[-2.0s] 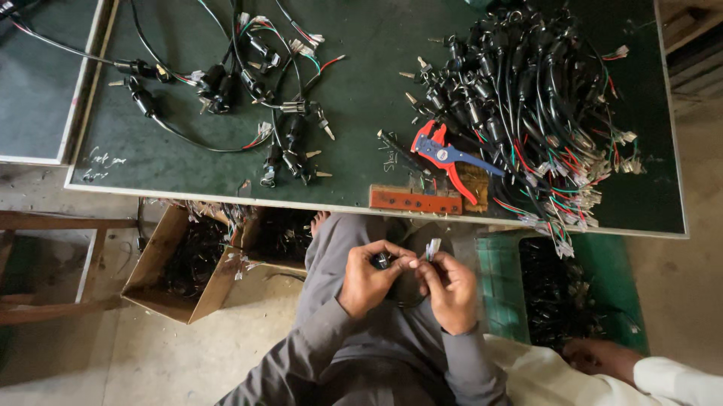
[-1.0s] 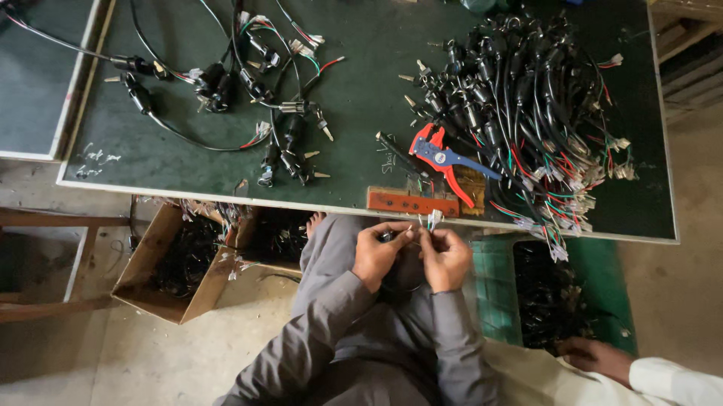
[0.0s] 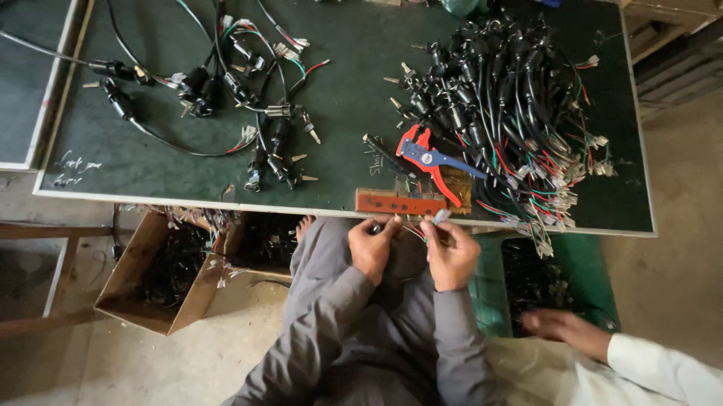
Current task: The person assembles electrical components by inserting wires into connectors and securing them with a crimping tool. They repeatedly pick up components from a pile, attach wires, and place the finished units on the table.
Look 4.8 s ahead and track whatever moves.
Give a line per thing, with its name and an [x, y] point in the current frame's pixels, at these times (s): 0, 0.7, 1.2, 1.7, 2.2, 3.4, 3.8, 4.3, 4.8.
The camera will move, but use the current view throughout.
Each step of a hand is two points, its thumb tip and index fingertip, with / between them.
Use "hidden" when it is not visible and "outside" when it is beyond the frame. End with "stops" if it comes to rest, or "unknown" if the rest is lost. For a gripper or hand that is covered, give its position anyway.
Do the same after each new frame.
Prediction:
black ignition switch with wires: [376, 229] [382, 229] [382, 230] [383, 228] [382, 230] [382, 229] [381, 227] [378, 225] [432, 313]
left hand: [397, 219]/[398, 224] [404, 223]/[405, 229] [402, 224]/[404, 230] [403, 225]/[405, 232] [405, 225]/[406, 231] [403, 224]/[403, 226] [401, 221]/[401, 224] [398, 220]/[399, 223] [431, 337]/[445, 293]
right hand: [425, 223]/[430, 223] [425, 225]/[431, 229] [421, 224]/[424, 228] [434, 221]/[433, 232] [430, 223]/[431, 228] [417, 229]/[414, 229] [416, 231]/[416, 232] [409, 229]/[404, 228] [408, 223]/[399, 228]

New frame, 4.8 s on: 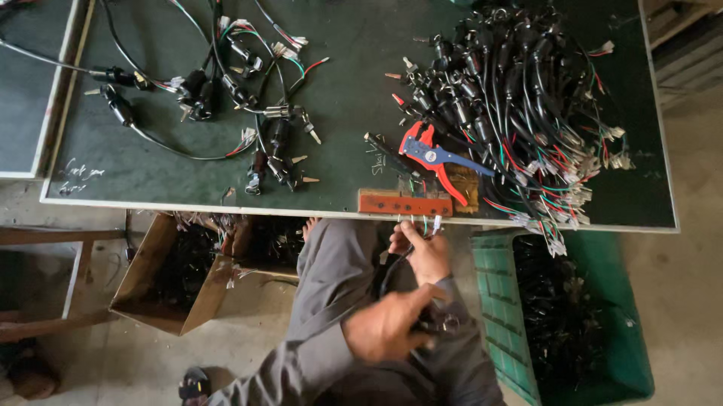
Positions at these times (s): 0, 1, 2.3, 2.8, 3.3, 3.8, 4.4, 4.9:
black ignition switch with wires: [432, 319] [418, 306] [404, 297] [401, 291] [395, 293] [395, 293] [399, 300] [405, 299]
left hand: [427, 346]/[442, 300] [412, 318]/[413, 294] [410, 305]/[417, 282] [407, 305]/[411, 280] [405, 309]/[409, 281] [402, 310]/[408, 282] [408, 315]/[414, 290] [416, 317]/[422, 287]
right hand: [408, 225]/[399, 231] [432, 315]/[432, 296] [433, 297]/[436, 291] [425, 228]/[418, 227] [421, 231]/[418, 228] [423, 230]/[424, 231] [427, 221]/[419, 225] [422, 222]/[415, 224]

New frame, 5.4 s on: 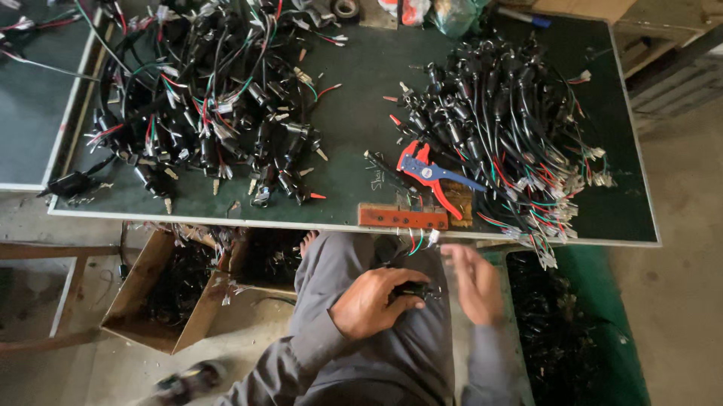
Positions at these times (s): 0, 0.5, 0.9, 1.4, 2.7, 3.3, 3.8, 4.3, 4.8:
black ignition switch with wires: [411, 290] [416, 288] [428, 297] hidden [571, 70] stops
black ignition switch with wires: hidden hidden hidden hidden hidden [450, 343] [392, 302] [377, 271] [373, 270]
left hand: [422, 305]/[428, 277] [422, 305]/[433, 284] [430, 313]/[438, 287] [382, 322]/[384, 283] [367, 207]/[377, 188] [393, 330]/[401, 296] [376, 297]/[379, 285] [397, 279]/[396, 262] [398, 272]/[399, 267]
right hand: [453, 251]/[443, 247] [439, 302]/[442, 291] [466, 290]/[442, 291] [529, 228]/[534, 209] [447, 275]/[448, 262] [515, 278]/[498, 277] [485, 287]/[465, 273] [422, 280]/[405, 284] [406, 299]/[396, 291]

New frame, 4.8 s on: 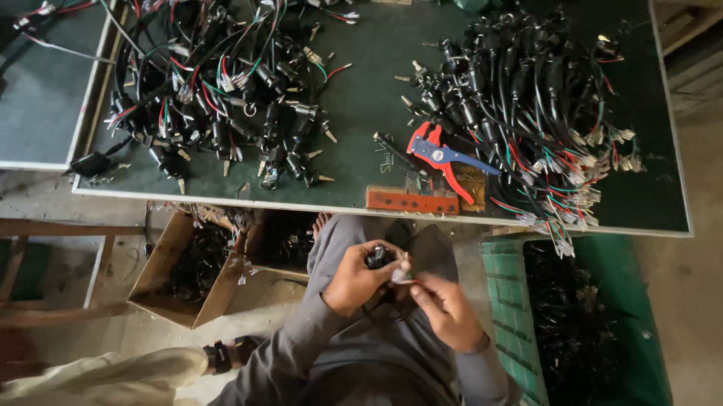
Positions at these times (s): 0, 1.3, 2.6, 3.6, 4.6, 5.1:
black ignition switch with wires: [380, 258] [386, 229] [392, 231] [392, 227] [411, 256] [422, 274]
left hand: [405, 261]/[406, 257] [406, 227]/[406, 228] [415, 229]/[415, 232] [414, 222]/[415, 229] [417, 256]/[406, 222] [412, 286]/[423, 265]
right hand: [413, 288]/[403, 280] [424, 224]/[428, 225] [432, 227]/[438, 230] [440, 224]/[446, 222] [420, 225]/[416, 227] [448, 271]/[440, 269]

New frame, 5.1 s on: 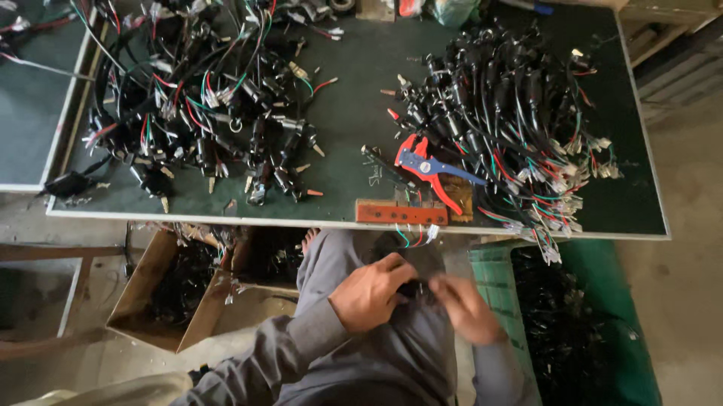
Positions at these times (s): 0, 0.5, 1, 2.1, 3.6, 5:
black ignition switch with wires: [411, 289] [417, 288] [414, 287] [402, 284] [436, 319] hidden
left hand: [402, 302]/[412, 280] [407, 299]/[414, 284] [414, 305]/[422, 280] [399, 299]/[416, 275] [445, 343]/[446, 303] [339, 98]/[339, 88]
right hand: [437, 284]/[429, 282] [429, 299]/[434, 285] [436, 292]/[434, 281] [433, 305]/[437, 293] [461, 299]/[436, 299] [455, 282]/[454, 270]

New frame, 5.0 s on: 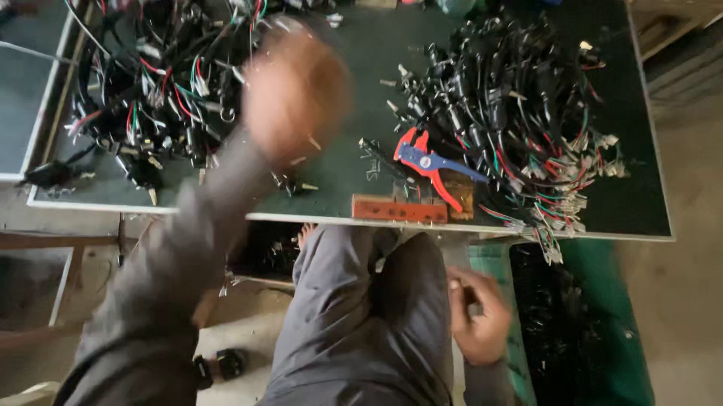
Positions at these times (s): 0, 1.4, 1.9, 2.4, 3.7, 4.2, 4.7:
black ignition switch with wires: hidden [366, 286] [373, 287] [375, 294] [371, 241] [376, 243] [378, 241]
left hand: [337, 90]/[337, 78] [393, 285]/[399, 280] [401, 286]/[407, 277] [402, 295]/[410, 287] [391, 233]/[391, 233] [398, 234]/[402, 243] [399, 233]/[402, 242]
right hand: [455, 282]/[453, 270] [423, 287]/[420, 268] [421, 290]/[418, 286] [428, 301]/[422, 296] [409, 228]/[414, 230] [413, 227]/[415, 224] [417, 232]/[421, 236]

